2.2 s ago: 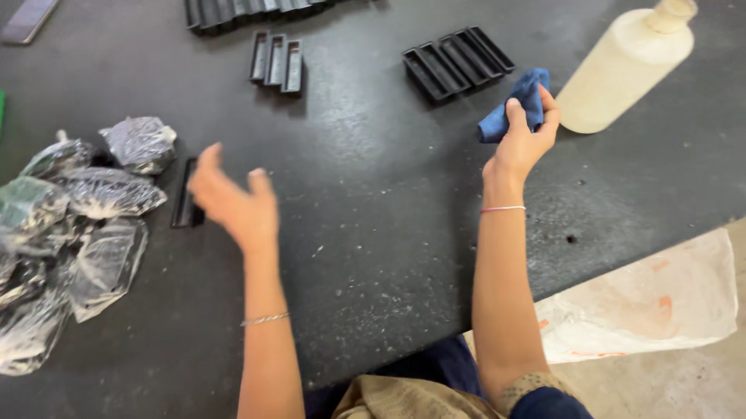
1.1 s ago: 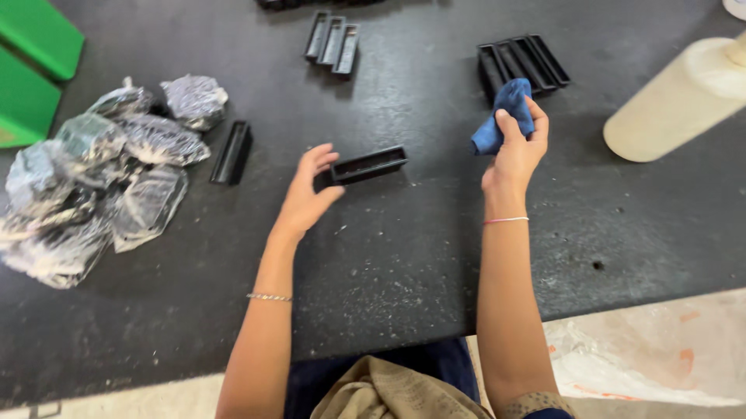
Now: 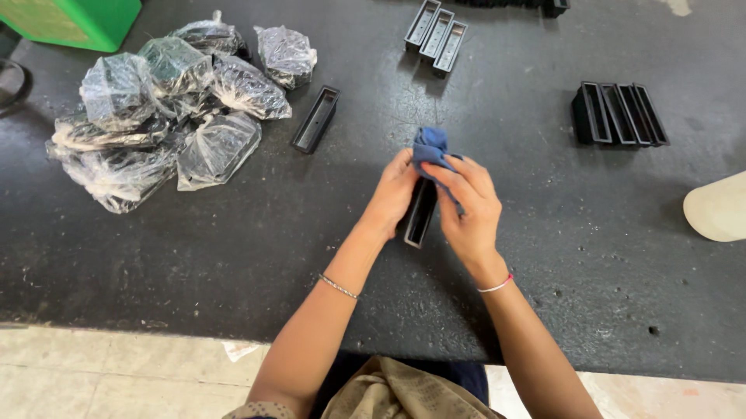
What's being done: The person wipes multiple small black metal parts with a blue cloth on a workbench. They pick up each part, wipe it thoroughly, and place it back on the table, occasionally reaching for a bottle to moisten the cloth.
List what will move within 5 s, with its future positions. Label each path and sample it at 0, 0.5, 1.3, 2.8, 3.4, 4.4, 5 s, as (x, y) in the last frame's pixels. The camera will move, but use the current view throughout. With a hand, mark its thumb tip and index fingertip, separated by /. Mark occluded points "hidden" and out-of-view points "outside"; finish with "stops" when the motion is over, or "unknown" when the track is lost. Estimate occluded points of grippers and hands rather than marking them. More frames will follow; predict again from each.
blue cloth: (432, 154) (418, 161) (375, 216) (434, 175) (453, 160) (470, 153) (692, 150)
black rectangular hollow part: (421, 209) (414, 213) (376, 156) (370, 155) (359, 140) (344, 117) (338, 128)
left hand: (424, 156)/(434, 160) (418, 152)/(424, 151) (363, 115)/(378, 127) (355, 124)/(377, 125) (354, 132)/(334, 123) (343, 141)/(342, 135) (522, 159)/(537, 126)
right hand: (440, 184)/(431, 165) (434, 190)/(417, 178) (408, 221)/(392, 217) (439, 170)/(438, 151) (458, 157)/(459, 139) (475, 149)/(479, 130) (703, 147)/(728, 140)

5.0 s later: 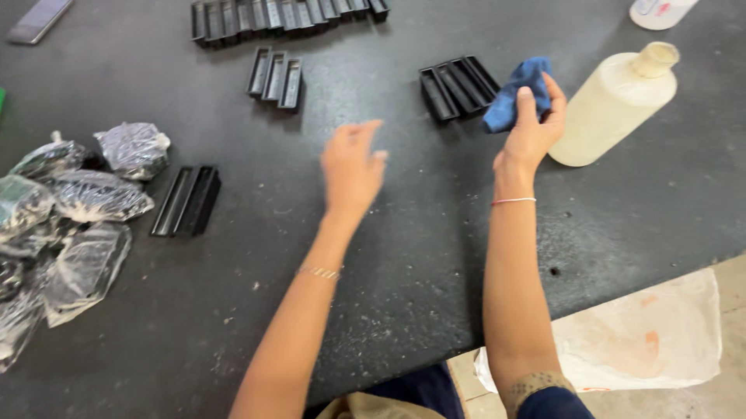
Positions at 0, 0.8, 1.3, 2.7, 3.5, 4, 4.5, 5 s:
blue cloth: (519, 94) (469, 102) (371, 141) (293, 216) (301, 214) (316, 201) (330, 174) (347, 159)
black rectangular hollow part: (437, 95) (437, 95) (326, 206) (248, 217) (289, 215) (313, 220) (330, 222) (301, 219)
left hand: (381, 157)/(376, 124) (311, 205)/(315, 191) (298, 204)/(296, 186) (196, 186)/(233, 189) (231, 187)/(258, 183) (266, 189)/(280, 186) (279, 187)/(305, 187) (258, 198)/(287, 194)
right hand: (524, 89)/(541, 75) (473, 99)/(483, 80) (372, 143)/(369, 127) (306, 226)/(290, 216) (290, 219)/(288, 190) (304, 206)/(307, 178) (325, 176)/(329, 150) (342, 158)/(349, 135)

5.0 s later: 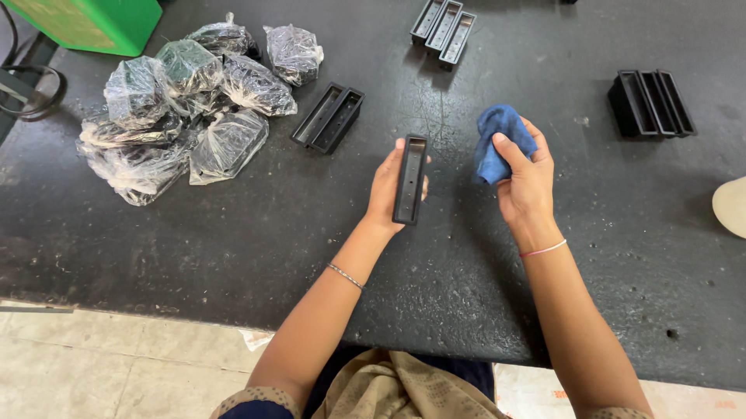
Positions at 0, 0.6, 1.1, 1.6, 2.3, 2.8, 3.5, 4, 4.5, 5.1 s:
blue cloth: (500, 140) (508, 135) (507, 138) (488, 146) (372, 131) (383, 120) (370, 107) (358, 130) (354, 128) (382, 101)
black rectangular hollow part: (409, 179) (408, 149) (386, 156) (370, 142) (383, 140) (380, 143) stops
left hand: (396, 145)/(420, 152) (393, 130)/(389, 111) (379, 163)/(355, 154) (381, 172)/(361, 158) (382, 171)/(351, 127) (379, 172)/(350, 125) (376, 171)/(340, 123) (374, 167)/(338, 120) stops
right hand: (498, 137)/(512, 117) (507, 134)/(522, 112) (505, 134)/(522, 115) (483, 143)/(499, 120) (402, 153)/(377, 133) (402, 146)/(381, 126) (385, 127)/(363, 108) (377, 152)/(356, 129) (377, 148)/(354, 126) (405, 119)/(381, 105)

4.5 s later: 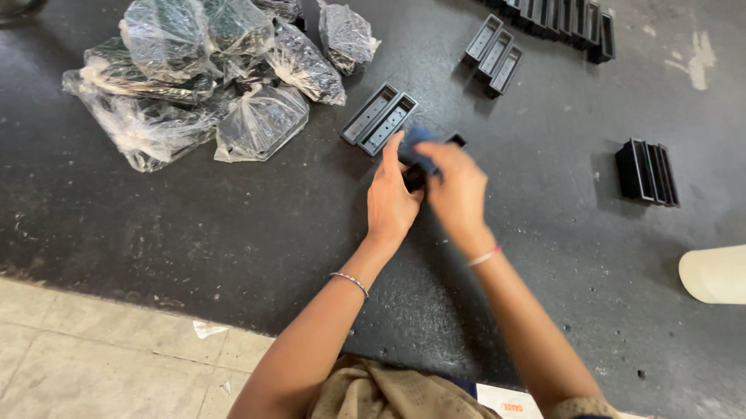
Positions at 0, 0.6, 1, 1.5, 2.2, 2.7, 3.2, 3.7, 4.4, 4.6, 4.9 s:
blue cloth: (418, 148) (443, 124) (467, 142) (441, 205) (477, 179) (400, 214) (498, 188) (495, 193) (511, 185) (478, 188) (403, 245)
black rectangular hollow part: (432, 164) (429, 165) (434, 165) (402, 165) (425, 215) (397, 178) (425, 202) (444, 223) (434, 212) (430, 224) (417, 190)
left hand: (416, 184)/(397, 132) (417, 184)/(397, 134) (422, 181)/(410, 132) (386, 139)/(403, 145) (430, 181)/(447, 180) (387, 159)/(401, 158) (426, 169)/(440, 166) (459, 197)/(460, 183) (434, 178)/(447, 173) (438, 187)/(448, 182) (413, 160)/(425, 154)
right hand: (436, 172)/(422, 146) (460, 147)/(443, 128) (465, 143)/(467, 122) (438, 204)/(439, 183) (475, 207)/(481, 186) (427, 251)/(404, 229) (489, 198)/(501, 181) (489, 194)/(501, 183) (502, 191)/(517, 182) (475, 212)/(480, 192) (425, 262)/(414, 255)

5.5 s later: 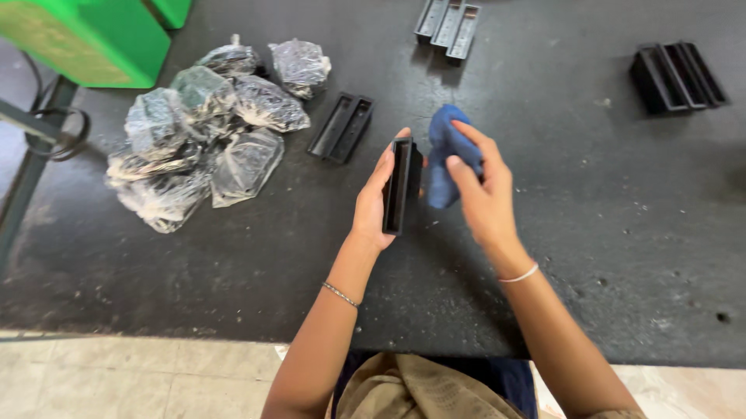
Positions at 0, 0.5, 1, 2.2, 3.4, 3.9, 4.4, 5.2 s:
blue cloth: (450, 151) (373, 212) (410, 178) (418, 172) (500, 134) (634, 113) (627, 121) (502, 215)
black rectangular hollow part: (401, 186) (338, 163) (344, 164) (365, 172) (373, 133) (366, 136) (359, 144) (359, 144)
black rectangular hollow part: (659, 79) (659, 79) (659, 79) (659, 79) (659, 79) (659, 79) (648, 67) (461, 198)
black rectangular hollow part: (683, 77) (683, 77) (683, 77) (683, 77) (683, 77) (683, 77) (672, 67) (458, 176)
left hand: (388, 151)/(409, 130) (310, 137)/(316, 107) (313, 137)/(327, 110) (350, 141)/(355, 118) (373, 155)/(360, 156) (381, 149)/(364, 131) (379, 148)/(370, 135) (439, 187)/(439, 162)
right hand: (452, 161)/(457, 126) (390, 235)/(364, 214) (425, 198)/(406, 178) (431, 189)/(412, 172) (504, 148)/(499, 124) (643, 97)/(652, 77) (628, 109)/(630, 92) (520, 218)/(484, 212)

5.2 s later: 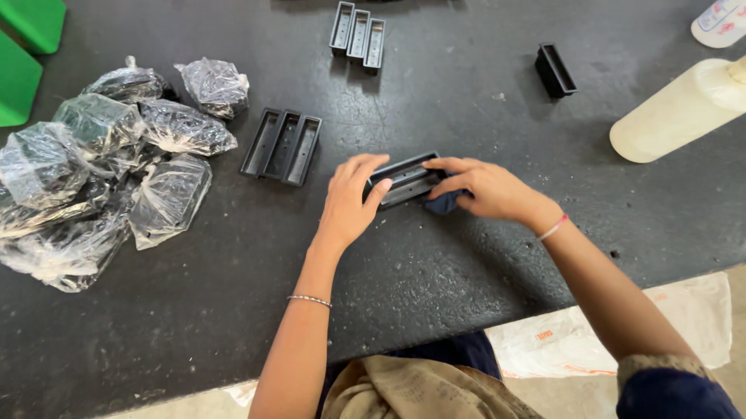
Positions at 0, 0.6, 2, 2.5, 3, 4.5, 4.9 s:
blue cloth: (445, 199) (525, 86) outside (735, 123) hidden (410, 154) (377, 161)
black rectangular hollow part: (403, 170) (400, 171) (372, 172) (372, 172) (372, 169) (353, 198) (367, 217)
off-white plastic bottle: (678, 112) (678, 112) (740, 70) (706, 58) (654, 112) hidden hidden
left hand: (387, 183)/(382, 160) (391, 214)/(381, 193) (366, 214)/(343, 155) (371, 216)/(348, 161) (367, 188)/(352, 169) (339, 156)/(362, 156) (360, 165)/(369, 162)
right hand: (460, 199)/(429, 199) (546, 111)/(534, 83) outside outside outside (421, 140)/(406, 120) (387, 180)/(378, 156)

